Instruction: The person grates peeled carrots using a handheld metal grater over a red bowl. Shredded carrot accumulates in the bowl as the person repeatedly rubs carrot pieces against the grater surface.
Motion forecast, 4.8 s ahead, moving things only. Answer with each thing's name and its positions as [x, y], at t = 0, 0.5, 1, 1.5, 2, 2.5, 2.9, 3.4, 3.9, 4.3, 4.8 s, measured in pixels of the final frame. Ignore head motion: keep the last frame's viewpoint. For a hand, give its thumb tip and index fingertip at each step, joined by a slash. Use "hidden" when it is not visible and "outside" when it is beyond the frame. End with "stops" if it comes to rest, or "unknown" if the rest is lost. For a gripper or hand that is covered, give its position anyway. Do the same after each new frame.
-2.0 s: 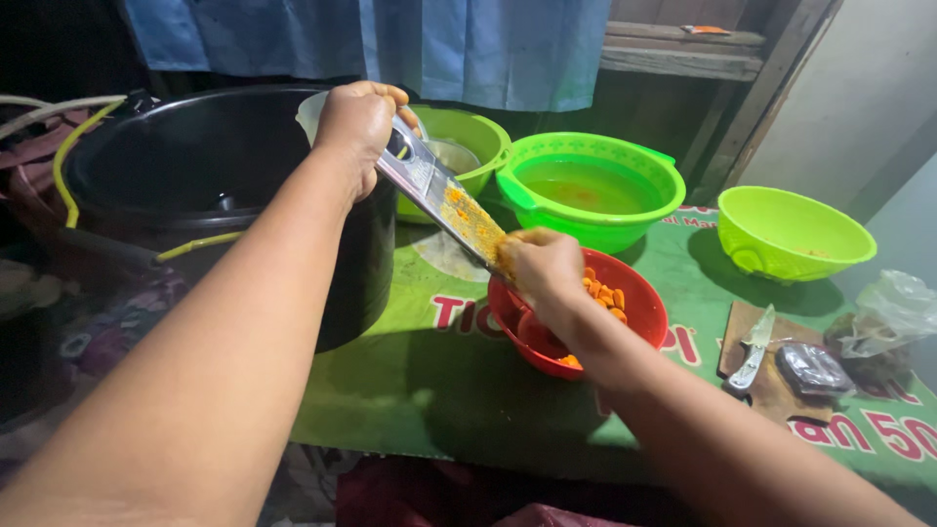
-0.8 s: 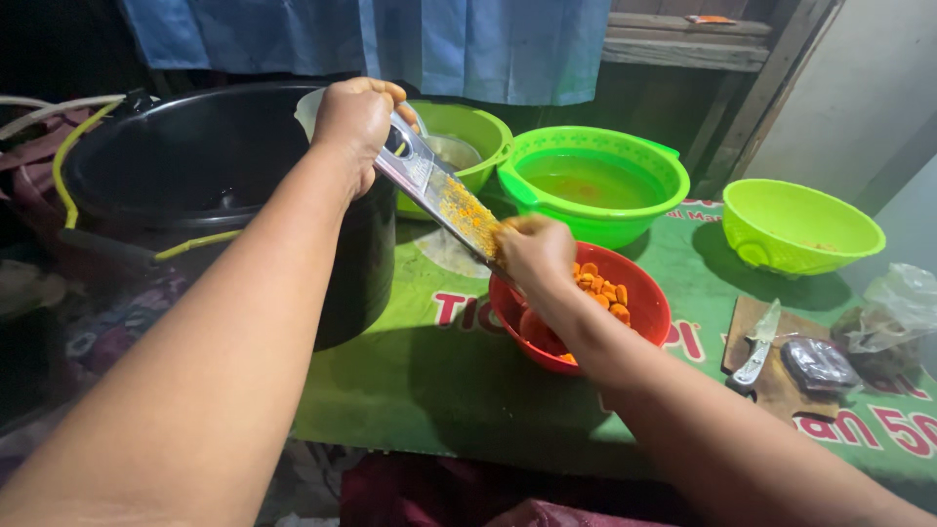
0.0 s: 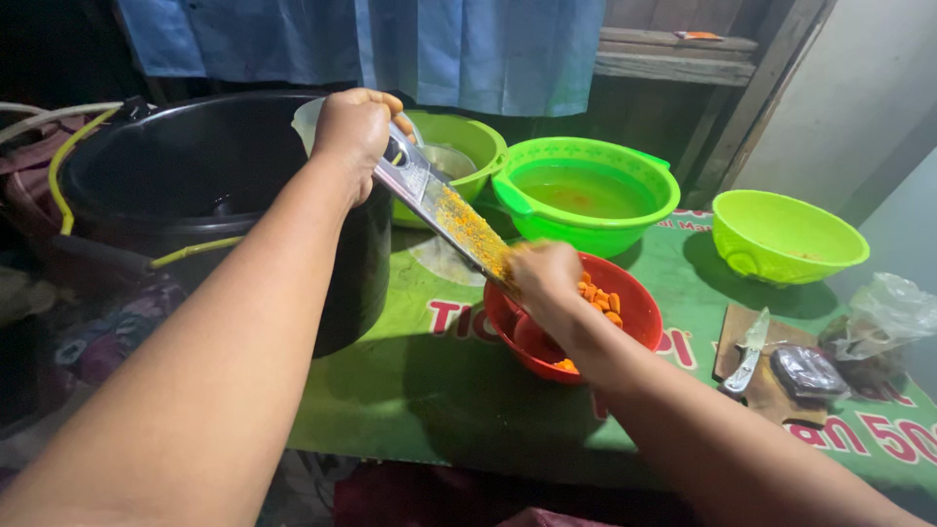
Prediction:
peeled carrot piece: [508, 263] [509, 266] [516, 271] [529, 284] [531, 288] [531, 288] [530, 281] [529, 283] [529, 283] [507, 260] [510, 257]
right hand: [508, 254]/[508, 255] [512, 256]/[508, 258] [518, 262]/[515, 270] [525, 265]/[518, 270] [534, 281]/[537, 296] [534, 283]/[537, 298] [526, 269]/[527, 284] [528, 267]/[523, 274] [530, 272]/[525, 281] [505, 253]/[504, 255] [511, 253]/[507, 255]

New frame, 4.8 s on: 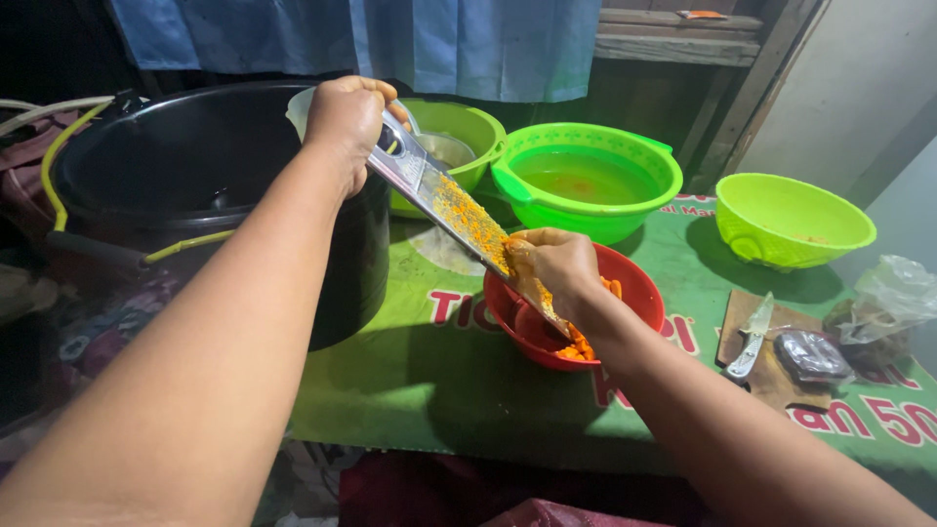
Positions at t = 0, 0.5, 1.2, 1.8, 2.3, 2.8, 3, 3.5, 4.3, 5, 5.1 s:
peeled carrot piece: [511, 246] [497, 240] [523, 262] [542, 282] [541, 278] [533, 273] [484, 230] [484, 232] [538, 281] [486, 235] [496, 241]
right hand: [512, 242]/[507, 244] [503, 242]/[500, 239] [517, 256]/[516, 259] [530, 269]/[531, 275] [527, 269]/[527, 275] [528, 267]/[527, 268] [494, 236]/[489, 230] [494, 235]/[492, 234] [527, 261]/[524, 263] [494, 238]/[490, 233] [501, 244]/[499, 243]

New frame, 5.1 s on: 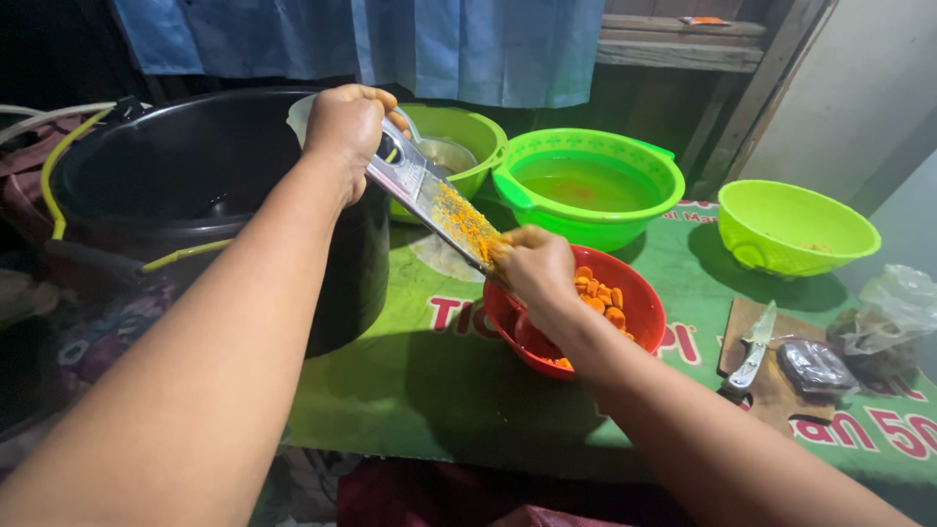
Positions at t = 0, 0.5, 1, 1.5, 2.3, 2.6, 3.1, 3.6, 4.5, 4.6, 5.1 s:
peeled carrot piece: [496, 247] [500, 250] [539, 277] [537, 279] [490, 237] [536, 284] [539, 283] [537, 287] [536, 280] [549, 291] [531, 278]
right hand: [502, 250]/[499, 249] [504, 247]/[500, 247] [541, 276]/[532, 276] [531, 277]/[528, 275] [493, 239]/[488, 237] [527, 275]/[525, 274] [542, 270]/[533, 274] [531, 280]/[530, 281] [527, 276]/[526, 277] [544, 286]/[543, 289] [534, 281]/[531, 275]

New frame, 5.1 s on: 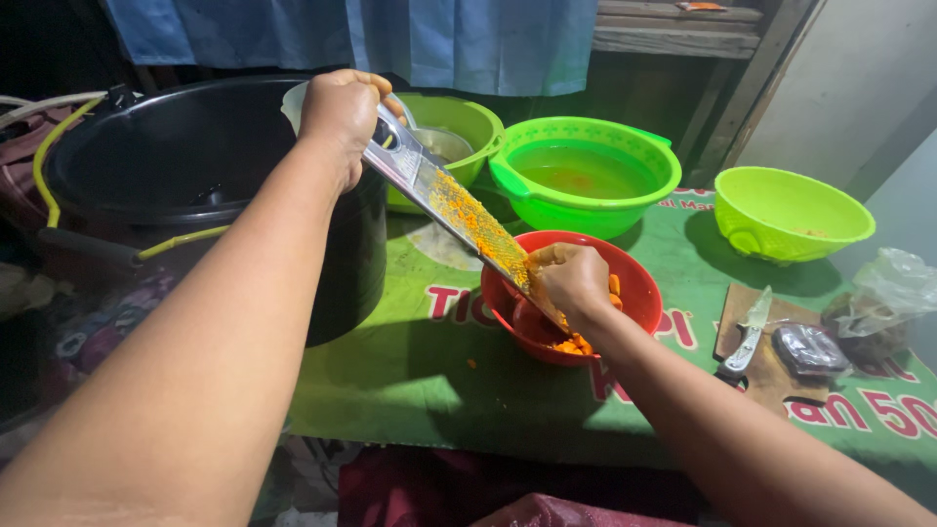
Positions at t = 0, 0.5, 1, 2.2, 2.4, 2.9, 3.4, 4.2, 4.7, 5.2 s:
peeled carrot piece: [530, 266] [490, 233] [497, 236] [548, 280] [547, 279] [537, 268] [537, 269] [492, 242] [544, 279] [504, 247]
right hand: [533, 269]/[530, 264] [511, 240]/[494, 227] [512, 249]/[498, 233] [559, 291]/[547, 280] [563, 287]/[548, 278] [545, 266]/[534, 261] [548, 272]/[535, 266] [516, 253]/[498, 243] [555, 286]/[541, 274] [520, 260]/[509, 248]

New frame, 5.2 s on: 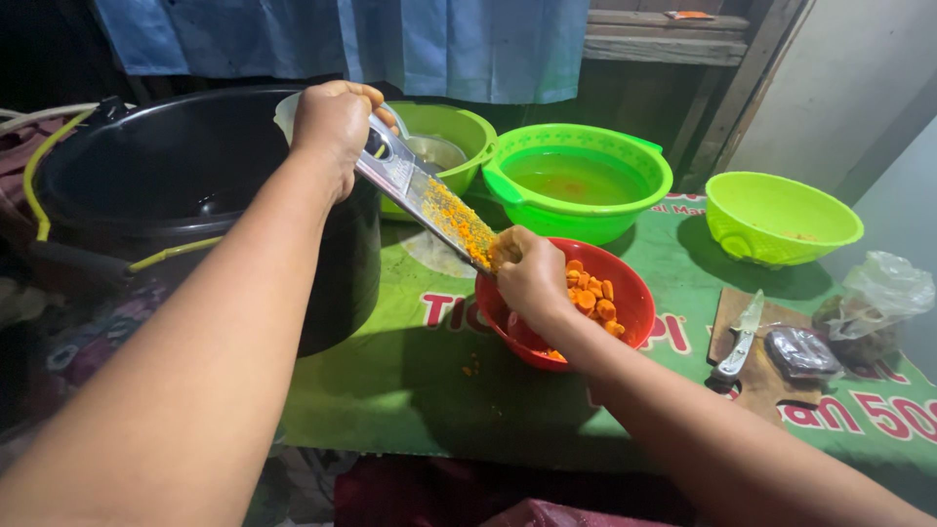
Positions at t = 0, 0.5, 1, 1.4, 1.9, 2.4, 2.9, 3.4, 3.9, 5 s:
peeled carrot piece: [498, 255] [507, 262] [525, 273] [533, 275] [541, 279] hidden hidden hidden hidden hidden
right hand: [513, 267]/[503, 256] [512, 262]/[507, 259] [524, 270]/[519, 268] [531, 270]/[523, 265] [546, 286]/[537, 277] [474, 250]/[471, 241] [551, 301]/[546, 287] [476, 354]/[461, 349] [478, 377]/[465, 366] [580, 272]/[571, 261]

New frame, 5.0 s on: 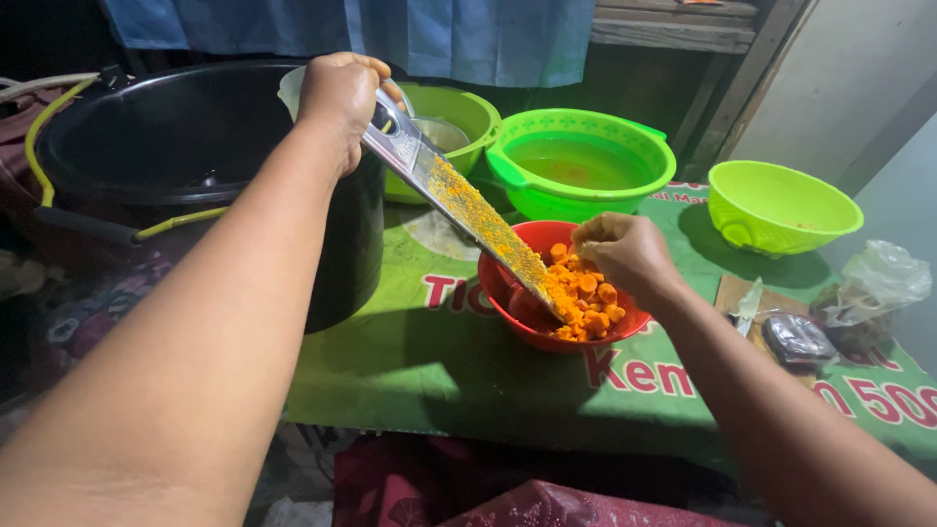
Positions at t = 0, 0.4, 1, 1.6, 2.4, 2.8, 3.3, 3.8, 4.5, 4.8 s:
peeled carrot piece: hidden [599, 292] [523, 234] [488, 223] [544, 259] [499, 227] [499, 228] [502, 230] [531, 256] [505, 229]
right hand: [583, 250]/[574, 240] [605, 306]/[600, 294] [532, 248]/[524, 231] [508, 233]/[502, 225] [537, 258]/[541, 261] [510, 233]/[503, 221] [512, 234]/[500, 225] [518, 237]/[504, 224] [536, 257]/[526, 250] [518, 237]/[508, 230]

